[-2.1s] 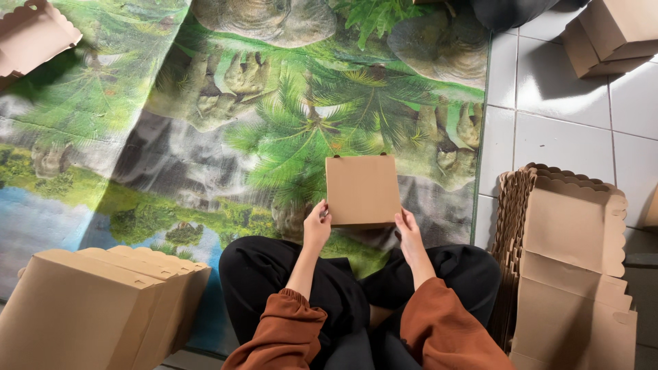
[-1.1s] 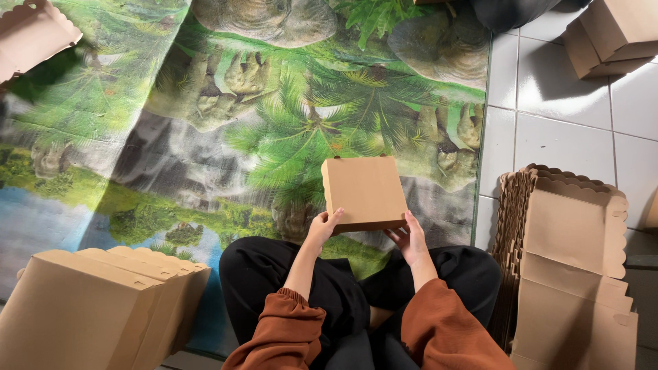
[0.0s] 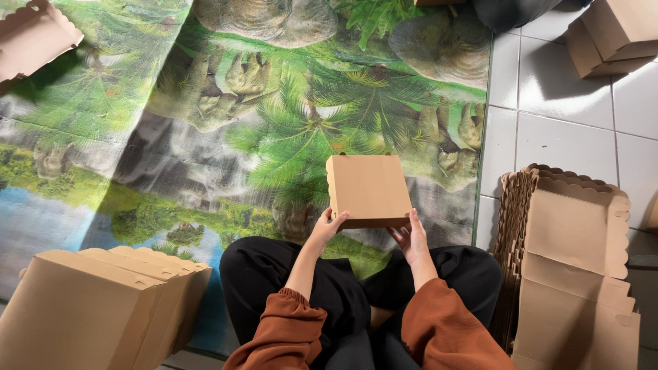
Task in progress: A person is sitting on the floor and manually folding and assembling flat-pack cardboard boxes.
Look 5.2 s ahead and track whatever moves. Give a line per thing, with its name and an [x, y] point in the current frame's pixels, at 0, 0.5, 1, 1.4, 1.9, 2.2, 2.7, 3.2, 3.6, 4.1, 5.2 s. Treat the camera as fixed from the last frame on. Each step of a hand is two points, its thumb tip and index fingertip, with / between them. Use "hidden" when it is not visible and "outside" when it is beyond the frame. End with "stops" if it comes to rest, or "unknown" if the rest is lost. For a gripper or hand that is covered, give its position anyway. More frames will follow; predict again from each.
assembled brown cardboard box: [369, 189] [369, 189] [369, 189] [354, 172] [267, 157] [220, 186] [53, 269] [38, 327] [54, 330] [50, 340] hidden
left hand: [350, 212]/[334, 208] [349, 212]/[333, 207] [351, 211]/[335, 207] [333, 200]/[324, 196] [244, 224]/[228, 209] [196, 278]/[144, 262] outside outside outside outside outside
right hand: [413, 207]/[407, 212] [413, 207]/[407, 211] [412, 207]/[406, 211] [430, 211]/[424, 214] [402, 211]/[397, 205] [322, 226]/[323, 187] [179, 288]/[163, 231] [123, 331]/[99, 285] [127, 333]/[101, 296] [146, 325]/[122, 289] [497, 360]/[517, 350]

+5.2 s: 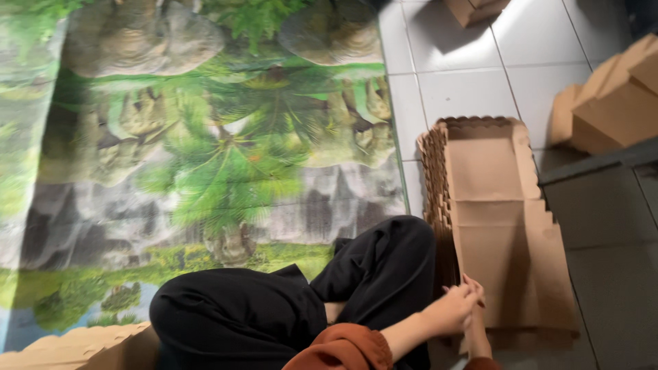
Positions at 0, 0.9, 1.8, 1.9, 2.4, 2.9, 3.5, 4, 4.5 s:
unfolded scalloped cardboard box blank: [498, 218] [494, 197] [439, 192] [427, 184] [246, 132] [231, 168] stops
left hand: [465, 309]/[475, 285] [461, 260]/[450, 249] [393, 222]/[402, 208] [378, 218]/[386, 206] [214, 210]/[204, 193] [222, 221]/[210, 215] [283, 241]/[286, 216] [295, 237]/[294, 219] [298, 239]/[296, 219]
right hand: [453, 284]/[467, 267] [491, 255]/[493, 248] [473, 274]/[469, 267] [466, 263]/[465, 248] [349, 195]/[341, 170] [302, 199]/[309, 181] [297, 227]/[288, 219] [315, 225]/[299, 206] [312, 217]/[296, 203]

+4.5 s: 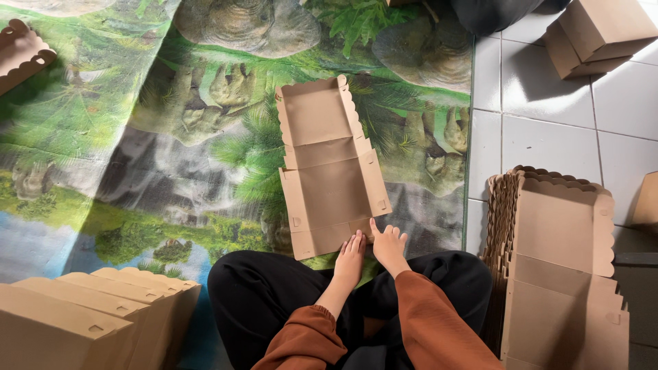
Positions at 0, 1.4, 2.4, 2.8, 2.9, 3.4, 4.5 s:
left hand: [359, 255]/[364, 235] [355, 255]/[363, 235] [316, 261]/[296, 238] [325, 265]/[317, 241] [325, 262]/[319, 240] [334, 264]/[330, 245] [336, 264]/[331, 247]
right hand: [384, 240]/[371, 220] [379, 241]/[374, 221] [374, 259]/[367, 228] [380, 253]/[368, 228] [375, 254]/[356, 236] [348, 263]/[325, 246] [340, 256]/[325, 244]

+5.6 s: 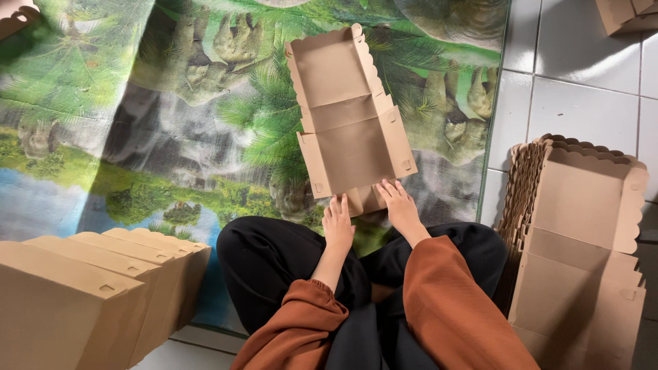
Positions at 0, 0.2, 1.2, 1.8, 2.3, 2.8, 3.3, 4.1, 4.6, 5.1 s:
unfolded scalloped cardboard box blank: [347, 123] [347, 124] [353, 131] [355, 138] [361, 138] [362, 138] stops
left hand: [354, 229]/[343, 195] [358, 219]/[336, 193] [325, 211]/[311, 215] [352, 211]/[344, 201] [346, 207]/[337, 202] [344, 205]/[340, 202] [347, 205]/[345, 190] [379, 231]/[374, 208] [366, 228]/[354, 204] [339, 201]/[337, 203]
right hand: [394, 208]/[378, 187] [397, 206]/[382, 181] [391, 196]/[386, 197] [398, 202]/[396, 193] [420, 198]/[414, 195] [417, 191]/[420, 187] [410, 191]/[424, 192] [380, 220]/[376, 184] [397, 214]/[408, 180] [351, 231]/[348, 215]

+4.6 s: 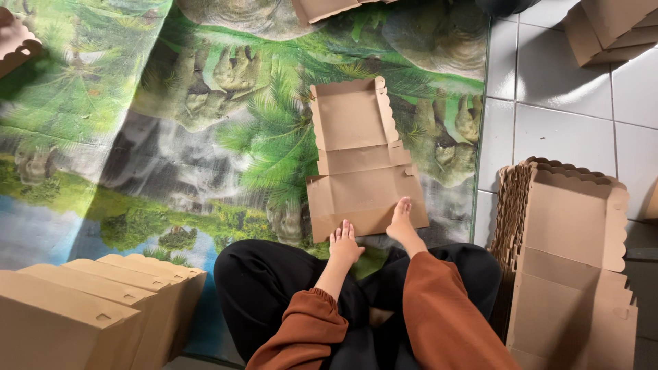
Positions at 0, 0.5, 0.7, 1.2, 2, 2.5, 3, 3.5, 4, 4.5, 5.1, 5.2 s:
unfolded scalloped cardboard box blank: [360, 164] [362, 162] [362, 163] [336, 163] [324, 189] stops
left hand: [363, 248]/[351, 224] [335, 221]/[333, 223] [313, 205]/[303, 204] [344, 227]/[337, 231] [338, 222]/[337, 219] [352, 220]/[342, 218] [353, 242]/[343, 234] [355, 241]/[359, 223] [351, 239]/[358, 219] [355, 235]/[357, 217] [354, 236]/[357, 218] [359, 237]/[357, 218]
right hand: [394, 233]/[403, 200] [348, 251]/[344, 235] [363, 234]/[372, 237] [358, 219]/[389, 211] [360, 241]/[356, 229] [371, 218]/[373, 198] [367, 218]/[375, 199] [360, 237]/[353, 213] [378, 239]/[370, 209] [379, 238]/[367, 212] [376, 241]/[368, 217] [370, 240]/[363, 215]

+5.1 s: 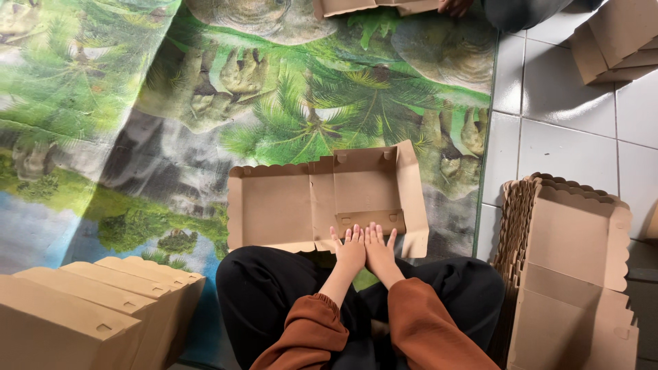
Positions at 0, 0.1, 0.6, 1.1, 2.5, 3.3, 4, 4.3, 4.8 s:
unfolded scalloped cardboard box blank: [329, 201] [330, 201] [330, 199] [332, 197] [374, 181] [376, 183] [409, 183] stops
left hand: [358, 249]/[362, 230] [364, 250]/[362, 230] [369, 244]/[355, 227] [357, 224]/[356, 219] [359, 237]/[366, 220] [359, 248]/[366, 224] [334, 246]/[334, 237] [332, 246]/[332, 236] [349, 250]/[349, 233]
right hand: [380, 254]/[373, 229] [374, 253]/[368, 228] [398, 244]/[394, 214] [368, 241]/[366, 222] [376, 240]/[368, 217] [380, 236]/[374, 219] [386, 253]/[376, 253] [365, 252]/[354, 233] [370, 253]/[351, 233]

